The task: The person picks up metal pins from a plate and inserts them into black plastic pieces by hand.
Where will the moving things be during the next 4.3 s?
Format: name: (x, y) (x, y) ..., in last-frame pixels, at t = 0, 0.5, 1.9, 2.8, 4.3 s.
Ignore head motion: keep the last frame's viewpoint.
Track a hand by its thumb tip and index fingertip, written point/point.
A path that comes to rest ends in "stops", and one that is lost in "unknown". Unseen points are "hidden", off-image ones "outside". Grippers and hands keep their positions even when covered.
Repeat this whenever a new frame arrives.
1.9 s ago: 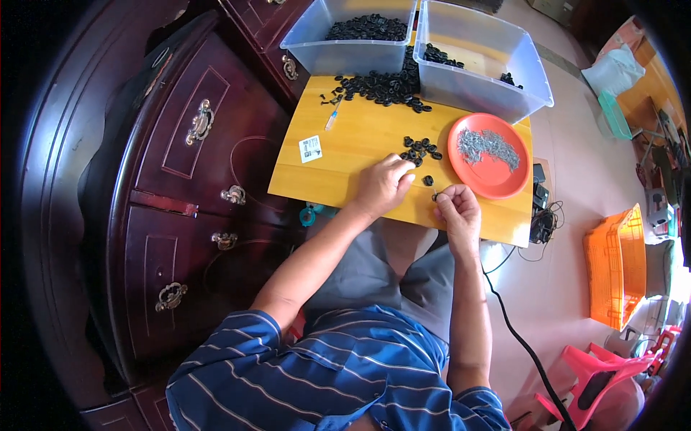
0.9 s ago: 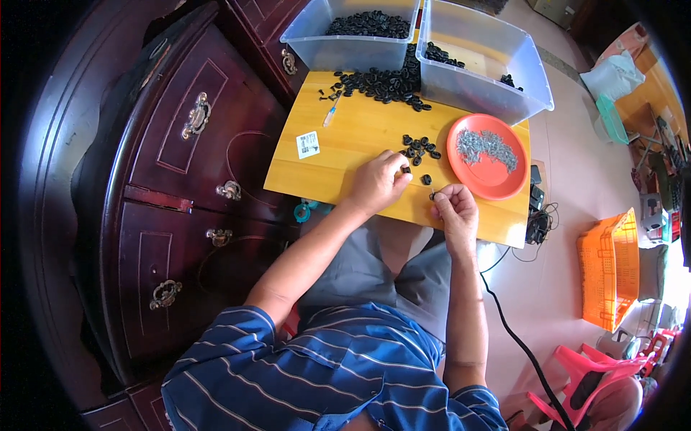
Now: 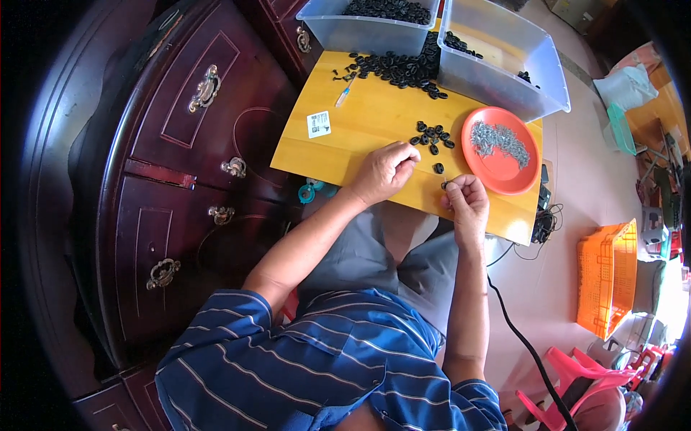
black oval plastic piece: (445, 185) (445, 186) (428, 187) (427, 187) (445, 183)
black oval plastic piece: hidden hidden (422, 176) (423, 182) (444, 182)
left hand: (412, 162)/(413, 156) (414, 160)/(412, 154) (423, 189)/(429, 174) (422, 192)/(432, 179) (445, 193)/(449, 175)
right hand: (451, 182)/(454, 185) (452, 184)/(455, 187) (434, 186)/(438, 186) (432, 187)/(436, 186) (452, 182)/(459, 185)

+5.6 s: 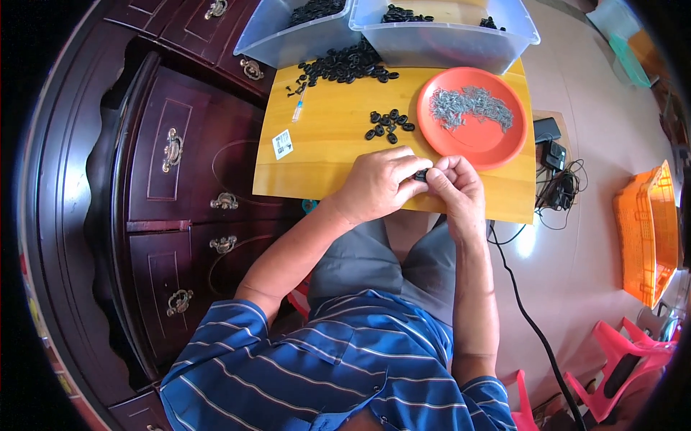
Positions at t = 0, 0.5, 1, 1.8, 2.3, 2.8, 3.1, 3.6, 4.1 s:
black oval plastic piece: (399, 157) (399, 157) (399, 157) (399, 157) (399, 157) (405, 162) (406, 163) (428, 162) (422, 157)
left hand: (427, 187)/(425, 169) (434, 184)/(434, 164) (435, 180)/(437, 164) (329, 167)/(336, 165) (359, 168)/(358, 162) (375, 170)/(375, 165) (398, 164)/(398, 161) (402, 163)/(403, 154) (404, 161)/(401, 162)
right hand: (433, 170)/(437, 168) (440, 170)/(447, 170) (443, 169)/(450, 169) (410, 185)/(415, 186) (405, 170)/(411, 162) (405, 163)/(415, 161) (412, 166)/(417, 163) (435, 164)/(438, 155) (424, 175)/(429, 165)

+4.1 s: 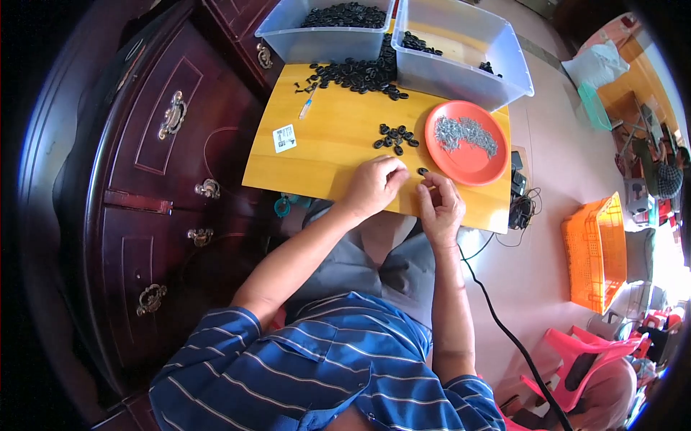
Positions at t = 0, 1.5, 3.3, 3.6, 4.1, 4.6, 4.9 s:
left hand: (408, 173)/(404, 173) (463, 148)/(461, 144) (401, 177)/(403, 169) stops
right hand: (424, 187)/(429, 179) (422, 193)/(428, 192) (415, 183)/(418, 179) stops

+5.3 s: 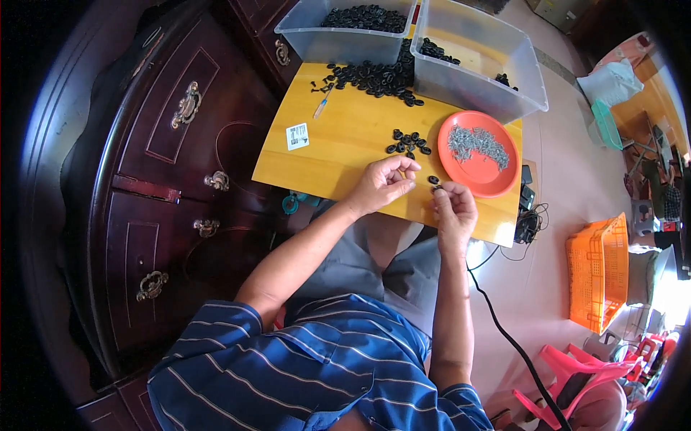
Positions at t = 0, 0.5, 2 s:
black oval plastic piece: (433, 180) (433, 176) (396, 174)
black oval plastic piece: (436, 187) (462, 205) (419, 182)
left hand: (412, 183)/(417, 174) (433, 180)/(432, 173) (394, 182)/(399, 170)
right hand: (438, 191)/(441, 187) (466, 208)/(470, 204) (421, 185)/(425, 180)

